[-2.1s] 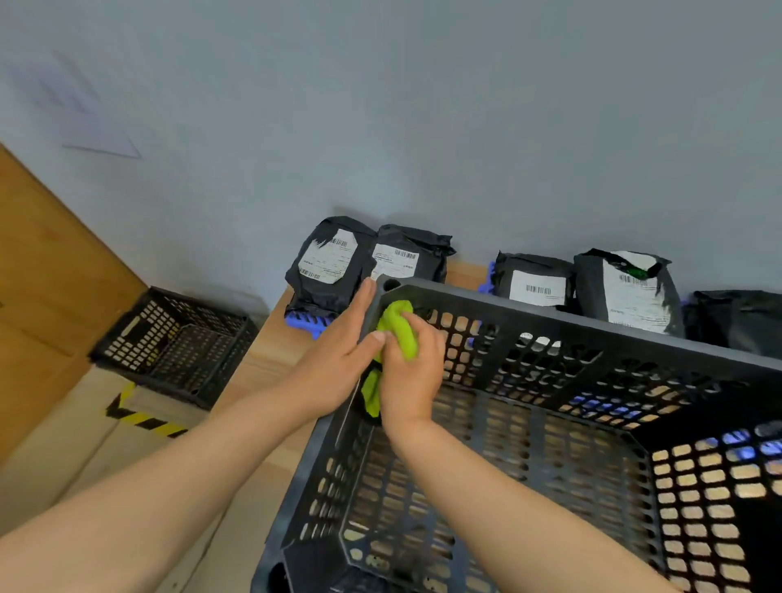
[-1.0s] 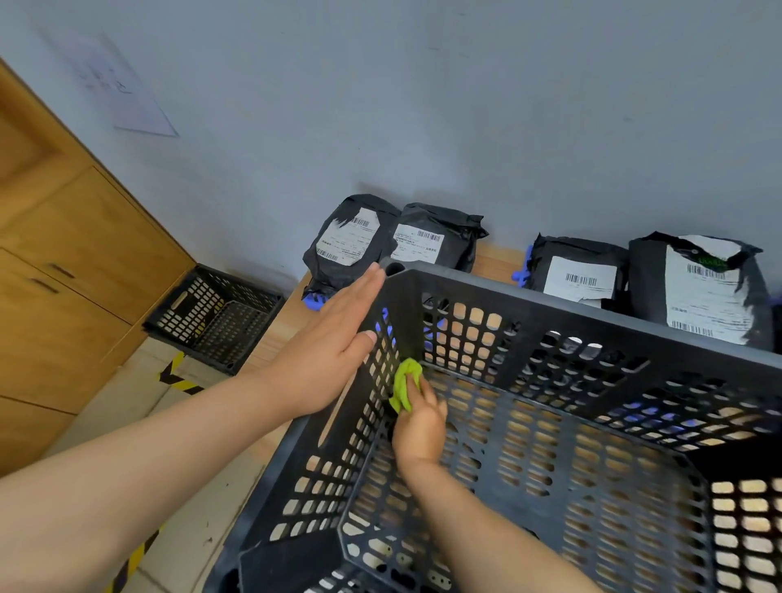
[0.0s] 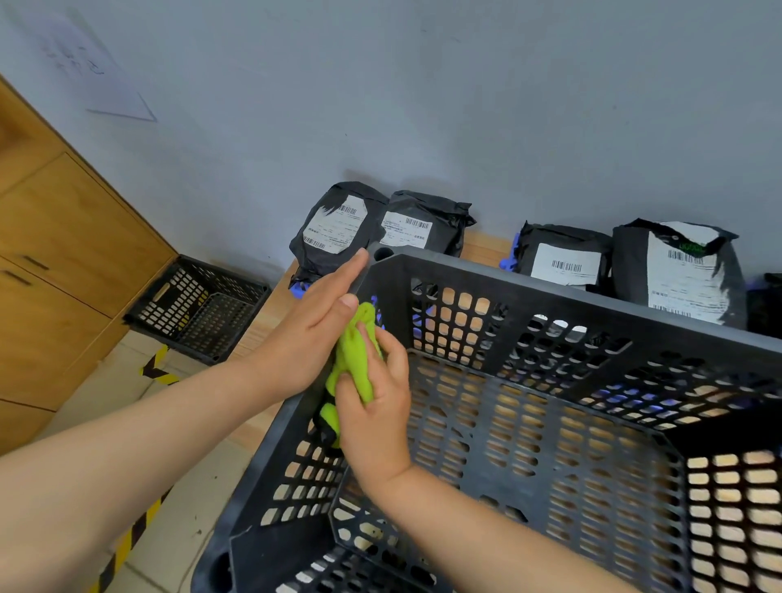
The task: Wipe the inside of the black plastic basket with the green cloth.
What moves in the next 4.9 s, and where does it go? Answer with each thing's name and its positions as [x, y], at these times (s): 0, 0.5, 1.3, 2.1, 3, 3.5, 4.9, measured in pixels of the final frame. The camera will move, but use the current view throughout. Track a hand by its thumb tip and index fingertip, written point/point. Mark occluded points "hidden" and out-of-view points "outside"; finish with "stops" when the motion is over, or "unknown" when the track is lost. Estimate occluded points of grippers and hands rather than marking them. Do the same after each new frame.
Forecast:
green cloth: [352, 361] [367, 360] [373, 428] [345, 442] [344, 462] [298, 497] [286, 525]
large black plastic basket: [513, 452] [511, 452] [520, 467] [508, 515] [503, 492] [512, 482] [511, 482]
left hand: [353, 294]/[365, 254] [357, 300]/[367, 254] [352, 296]/[366, 261] [325, 344]/[354, 310] [325, 344]/[351, 309] [323, 346]/[344, 308] [323, 342]/[343, 309]
right hand: [345, 376]/[353, 327] [369, 384]/[373, 335] [385, 436]/[377, 394] [349, 454]/[352, 394] [351, 468]/[348, 420] [290, 527]/[285, 468] [293, 550]/[269, 504]

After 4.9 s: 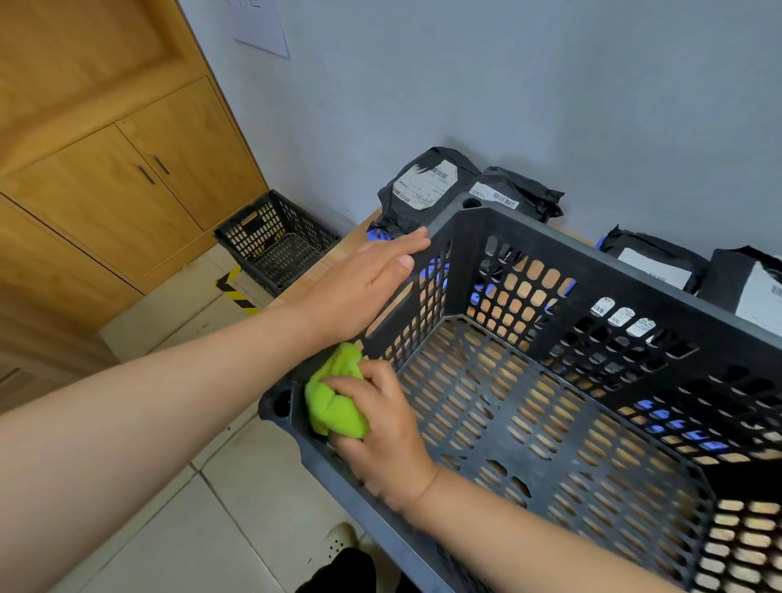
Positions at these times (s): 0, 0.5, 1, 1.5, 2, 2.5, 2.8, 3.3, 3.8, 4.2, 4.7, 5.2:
green cloth: [335, 394] [353, 427] [356, 433] [341, 421] [406, 322] [449, 265] [411, 320] [390, 345] [445, 293] [369, 380] [375, 373] [448, 299]
large black plastic basket: [538, 422] [529, 408] [533, 408] [542, 415] [530, 412] [523, 413] [526, 408] [528, 413] [524, 401] [520, 404] stops
right hand: [334, 415]/[327, 372] [356, 435]/[337, 432] [357, 443]/[354, 435] [357, 429]/[336, 386] [415, 331]/[403, 289] [456, 296]/[451, 238] [422, 342]/[406, 293] [401, 362]/[390, 319] [441, 329]/[442, 279] [370, 405]/[361, 363] [377, 397]/[376, 357] [448, 325]/[449, 290]

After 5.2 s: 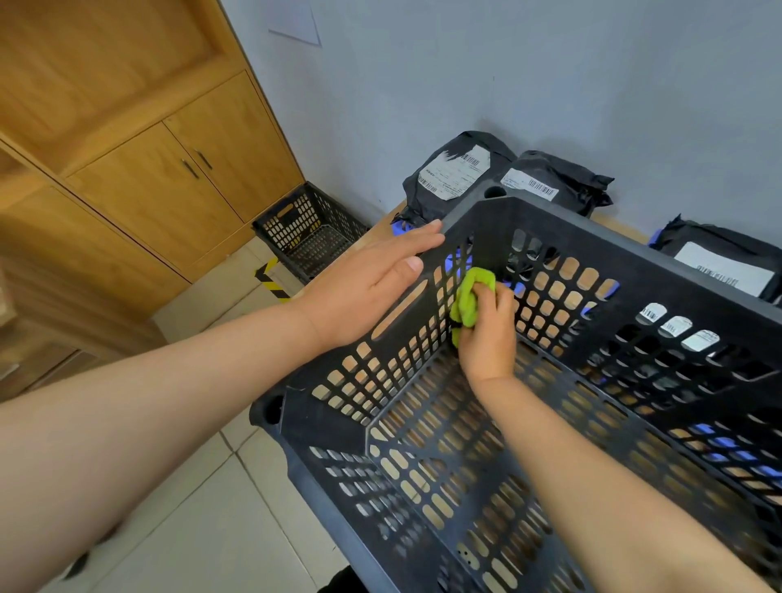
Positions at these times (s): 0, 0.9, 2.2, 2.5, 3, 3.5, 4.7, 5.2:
green cloth: [472, 298] [380, 407] [376, 428] [398, 422] [471, 346] [449, 370] [480, 319] [513, 266]
large black plastic basket: [538, 428] [538, 425] [538, 423] [540, 420] [534, 416] [549, 430] [516, 419] [535, 433]
left hand: [415, 256]/[440, 233] [414, 288]/[445, 233] [407, 280]/[444, 230] [405, 279]/[442, 229] [404, 279]/[442, 228] [406, 278]/[443, 227] [406, 279]/[440, 227] [410, 272]/[446, 221]
right hand: [470, 327]/[472, 289] [387, 423]/[376, 400] [376, 430]/[379, 436] [406, 416]/[395, 403] [489, 337]/[485, 320] [465, 364]/[447, 344] [499, 347]/[495, 333] [546, 304]/[532, 271]

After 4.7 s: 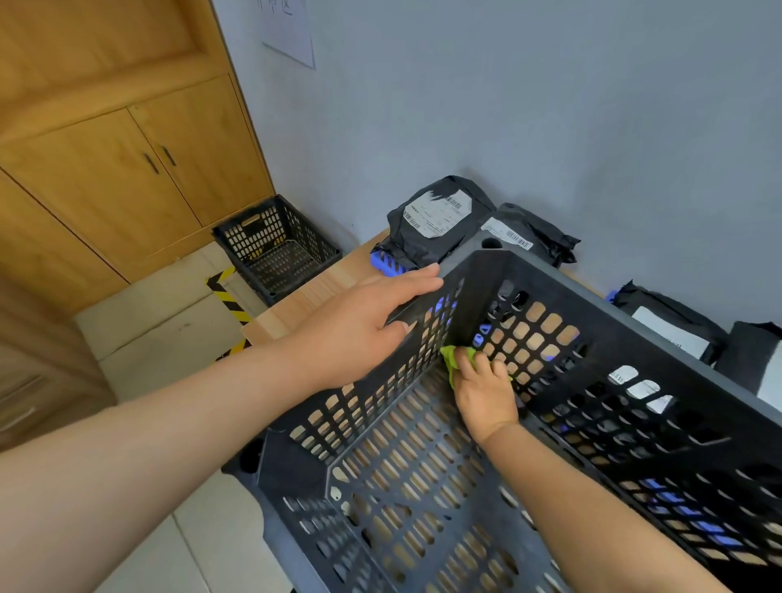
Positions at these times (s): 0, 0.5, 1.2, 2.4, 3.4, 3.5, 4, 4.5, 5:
green cloth: [455, 359] [499, 315] [509, 333] [587, 339] [516, 392] [519, 388] [614, 358] [568, 426] [592, 371]
large black plastic basket: [507, 477] [527, 493] [521, 458] [544, 467] [533, 466] [535, 466] [562, 485] [574, 491] [565, 481]
left hand: [402, 320]/[442, 272] [409, 314]/[451, 268] [461, 276]/[495, 211] [499, 287]/[543, 229] [499, 287]/[542, 238] [500, 286]/[542, 238] [501, 289]/[544, 235] [531, 294]/[549, 236] [633, 284]/[644, 289]
right hand: [471, 389]/[467, 374] [528, 355]/[517, 322] [505, 358]/[494, 335] [612, 338]/[590, 311] [504, 407]/[496, 395] [511, 403]/[501, 389] [618, 353]/[611, 336] [598, 440]/[587, 398] [624, 387]/[642, 398]

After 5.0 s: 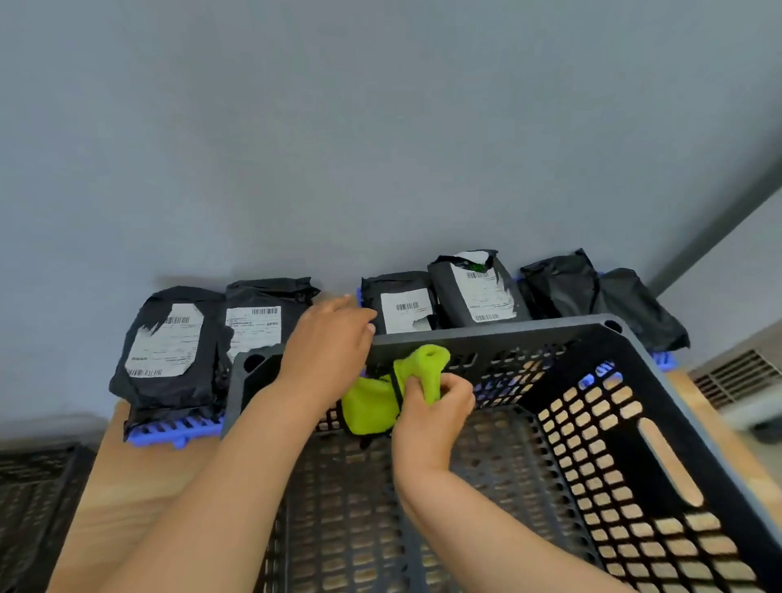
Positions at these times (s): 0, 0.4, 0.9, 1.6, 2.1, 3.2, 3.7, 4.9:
green cloth: [393, 388] [388, 393] [374, 443] [400, 388] [417, 383] [434, 394] [458, 381] [475, 383]
large black plastic basket: [440, 483] [445, 480] [438, 465] [438, 484] [440, 474] stops
left hand: [368, 319]/[376, 310] [387, 325]/[391, 324] [390, 329]/[390, 331] [392, 329]/[389, 331] [391, 326]/[390, 332] [385, 349]/[420, 325] [415, 359]/[440, 332] [414, 363]/[442, 333]
right hand: [416, 380]/[429, 379] [399, 393]/[411, 393] [400, 423]/[416, 430] [435, 369]/[446, 375] [418, 374]/[442, 371] [467, 382]/[474, 385] [466, 374]/[482, 371] [506, 369]/[519, 364]

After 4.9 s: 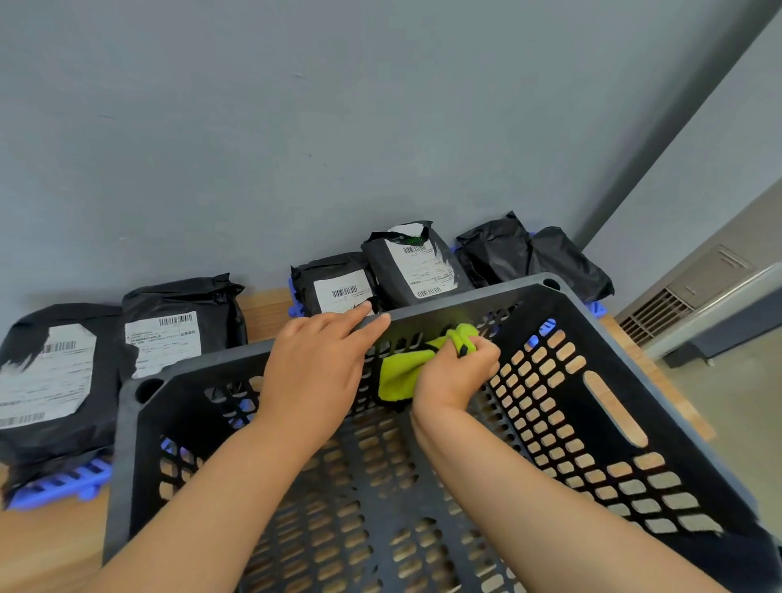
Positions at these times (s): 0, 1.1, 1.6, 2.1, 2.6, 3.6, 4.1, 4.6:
green cloth: [424, 363] [409, 409] [442, 367] [449, 350] [426, 403] [507, 315] [468, 377] [449, 396]
large black plastic basket: [397, 471] [392, 461] [400, 465] [397, 461] [395, 455] [400, 456] [399, 444] [399, 439]
right hand: [453, 343]/[465, 335] [432, 394]/[445, 396] [474, 354]/[474, 344] [473, 335]/[496, 324] [454, 393]/[461, 389] [524, 297]/[544, 274] [481, 372]/[497, 353] [472, 385]/[470, 371]

